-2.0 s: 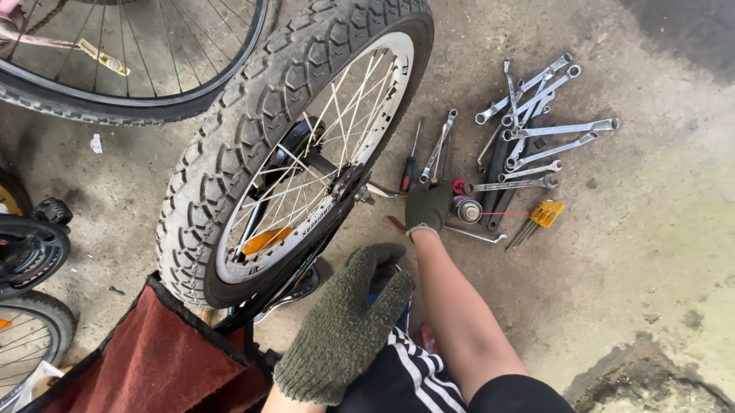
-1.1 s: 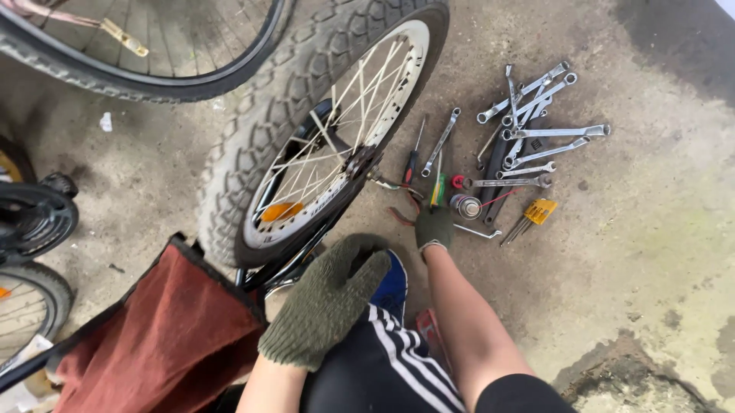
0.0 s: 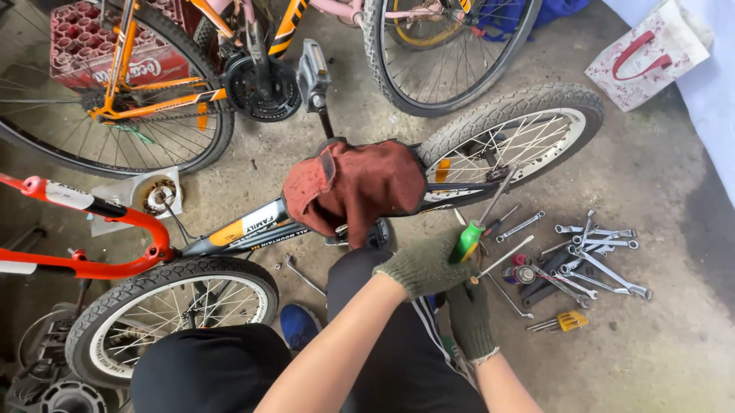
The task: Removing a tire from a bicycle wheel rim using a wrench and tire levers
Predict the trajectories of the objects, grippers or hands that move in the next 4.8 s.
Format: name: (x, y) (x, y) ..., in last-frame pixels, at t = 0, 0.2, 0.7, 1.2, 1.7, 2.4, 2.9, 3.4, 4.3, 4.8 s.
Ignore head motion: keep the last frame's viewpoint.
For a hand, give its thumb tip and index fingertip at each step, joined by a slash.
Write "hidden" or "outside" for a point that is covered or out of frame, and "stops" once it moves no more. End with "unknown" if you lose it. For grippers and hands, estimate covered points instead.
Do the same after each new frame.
green-handled screwdriver: (477, 226) (480, 231) (339, 253) (105, 364) outside outside outside outside outside outside
black and orange screwdriver: (485, 272) (484, 269) (421, 275) (343, 350) (208, 357) (226, 300) (235, 285) (215, 316) outside outside
small detached bicycle wheel with white rim and tire: (175, 318) (175, 318) (175, 318) (175, 318) (175, 318) (200, 347) (210, 339) (194, 360) outside outside
left hand: (469, 267)/(468, 248) (463, 270)/(468, 244) (366, 287)/(352, 252) (141, 358)/(138, 343) outside outside outside outside outside outside
right hand: (454, 280)/(447, 284) (447, 276)/(444, 271) (385, 282)/(388, 260) (303, 377)/(295, 338) (192, 376)/(185, 367) (226, 311)/(235, 298) (233, 311)/(243, 292) (212, 344)/(221, 322) (148, 407)/(122, 404) outside

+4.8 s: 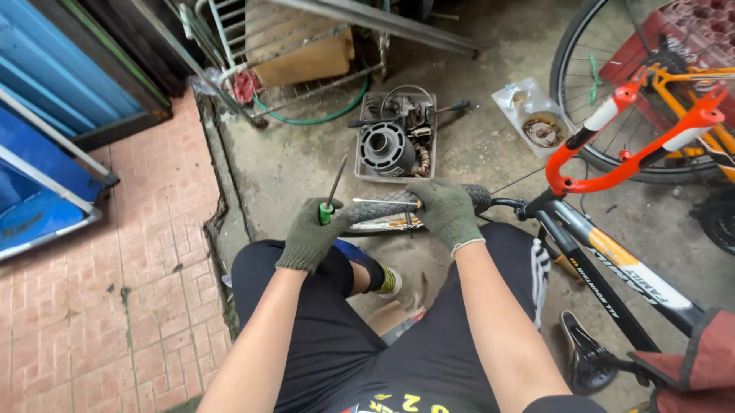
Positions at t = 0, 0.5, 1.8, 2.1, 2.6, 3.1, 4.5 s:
green-handled screwdriver: (328, 205) (371, 205) (401, 192) (395, 186) (379, 186) (387, 193) (392, 193)
black and orange screwdriver: (410, 204) (412, 205) (468, 249) (476, 245) (449, 213) (446, 205) (437, 179)
left hand: (353, 220)/(342, 210) (377, 222)/(371, 186) (400, 197)/(399, 177) (392, 188)/(393, 172) (384, 196)/(384, 173) (391, 201)/(390, 181) (394, 200)/(388, 185)
right hand: (419, 210)/(410, 190) (418, 213)/(413, 188) (468, 259)/(473, 249) (473, 248)/(480, 245) (449, 215)/(451, 212) (448, 207)/(450, 201) (439, 178)/(447, 179)

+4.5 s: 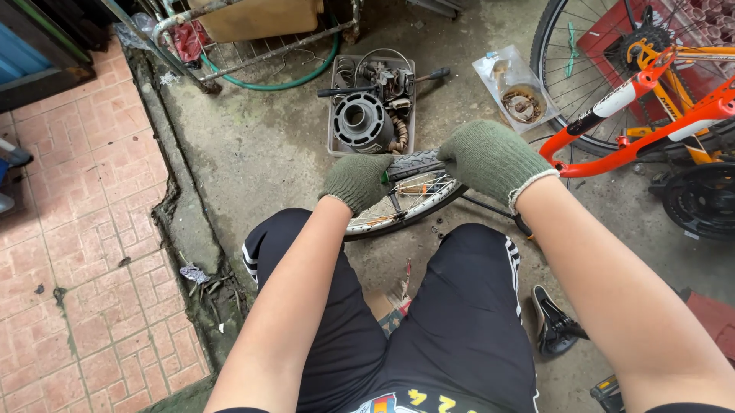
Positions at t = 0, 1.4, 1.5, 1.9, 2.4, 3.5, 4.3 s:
green-handled screwdriver: (388, 177) (379, 168) stops
black and orange screwdriver: (442, 164) (434, 180) (432, 186) (442, 185) (431, 145) (448, 184) (435, 141)
left hand: (391, 184)/(384, 168) (384, 174)/(378, 161) stops
right hand: (445, 164)/(453, 164) (446, 189)/(451, 191) (447, 202)/(446, 198) (443, 191)/(444, 175) (425, 145)/(428, 130) (439, 179)/(453, 175) (434, 139)/(438, 135)

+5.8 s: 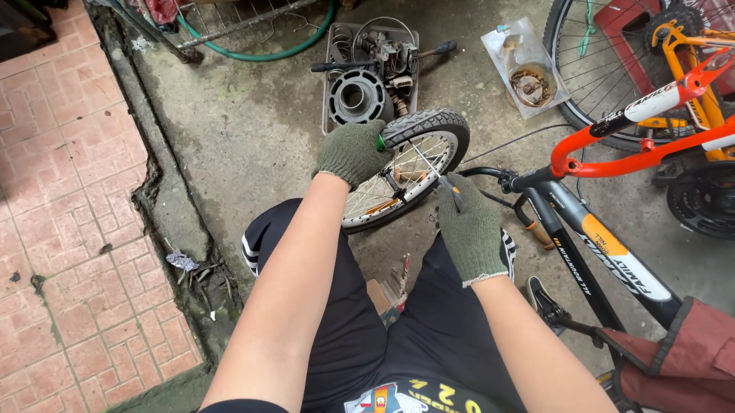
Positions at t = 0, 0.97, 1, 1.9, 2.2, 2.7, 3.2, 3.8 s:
black and orange screwdriver: (442, 180) (471, 165) (472, 159) (458, 77) (454, 122) (452, 149) (438, 114) (436, 184)
right hand: (447, 189)/(450, 175) (453, 159)/(463, 157) (455, 152)/(465, 150) (451, 83)/(452, 94) (438, 115)/(440, 123) (437, 152)/(441, 140) (438, 113)/(446, 134) (436, 196)/(432, 175)

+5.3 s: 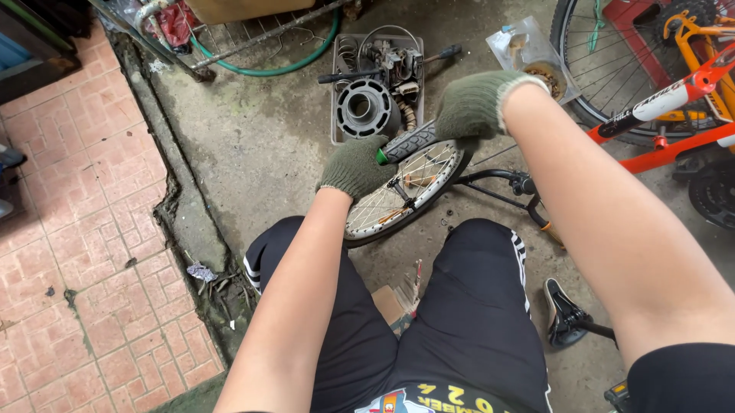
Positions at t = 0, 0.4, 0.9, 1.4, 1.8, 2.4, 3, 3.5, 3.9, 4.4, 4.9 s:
black and orange screwdriver: (443, 124) (450, 117) (450, 100) (428, 159) (464, 175) (465, 167) (437, 198) (417, 210) (435, 202) (467, 169) (457, 103)
left hand: (391, 168)/(385, 156) (389, 168)/(383, 159) (388, 168)/(379, 158) (394, 169)/(385, 149) (398, 170)/(387, 145) (399, 168)/(387, 141) (398, 167)/(388, 139) (402, 164)/(388, 139) (402, 161)/(381, 144) (396, 160)/(384, 151) (395, 162)/(386, 153)
right hand: (450, 133)/(457, 147) (437, 120)/(442, 114) (437, 103)/(447, 91) (413, 139)/(423, 140) (461, 154)/(472, 159) (462, 166)/(459, 158) (440, 203)/(436, 194) (420, 212)/(414, 203) (437, 206)/(433, 193) (466, 170)/(483, 159) (446, 103)/(459, 87)

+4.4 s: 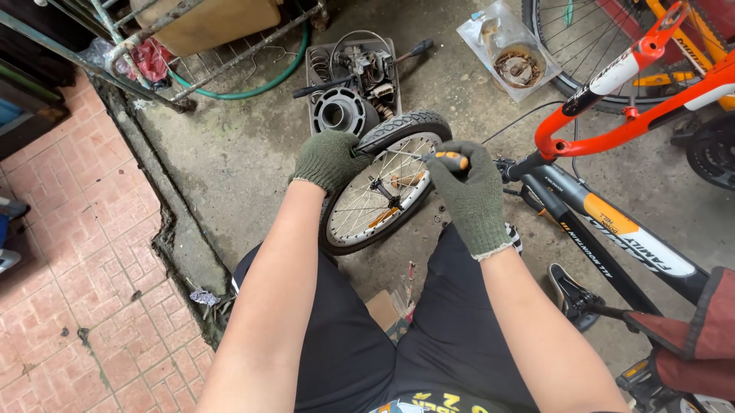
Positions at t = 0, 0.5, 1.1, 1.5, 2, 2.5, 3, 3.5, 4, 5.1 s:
green-handled screwdriver: (358, 149) (356, 150) (348, 153) (345, 151) (349, 151) (348, 153) (348, 153) (346, 153) (348, 156) (339, 147)
black and orange screwdriver: (434, 159) (412, 94) (411, 94) (432, 166) (439, 159) (391, 91) (418, 82) (423, 84) (386, 76) (390, 192)
small detached bicycle wheel with white rim and tire: (385, 184) (378, 185) (376, 188) (377, 183) (379, 182) (372, 186) (369, 185) (369, 183) (364, 187) (370, 173)
left hand: (369, 159)/(357, 151) (368, 161)/(359, 153) (362, 163)/(352, 154) (363, 160)/(351, 149) (366, 158)/(353, 149) (363, 165)/(354, 155) (364, 163)/(353, 155) (363, 166)/(352, 156) (363, 168)/(350, 160) (358, 159)/(342, 146)
right hand: (433, 161)/(449, 147) (402, 96)/(411, 78) (402, 99)/(410, 83) (431, 161)/(449, 158) (441, 157)/(461, 145) (379, 85)/(388, 52) (410, 68)/(412, 52) (414, 85)/(420, 56) (380, 84)/(379, 56) (388, 198)/(400, 201)

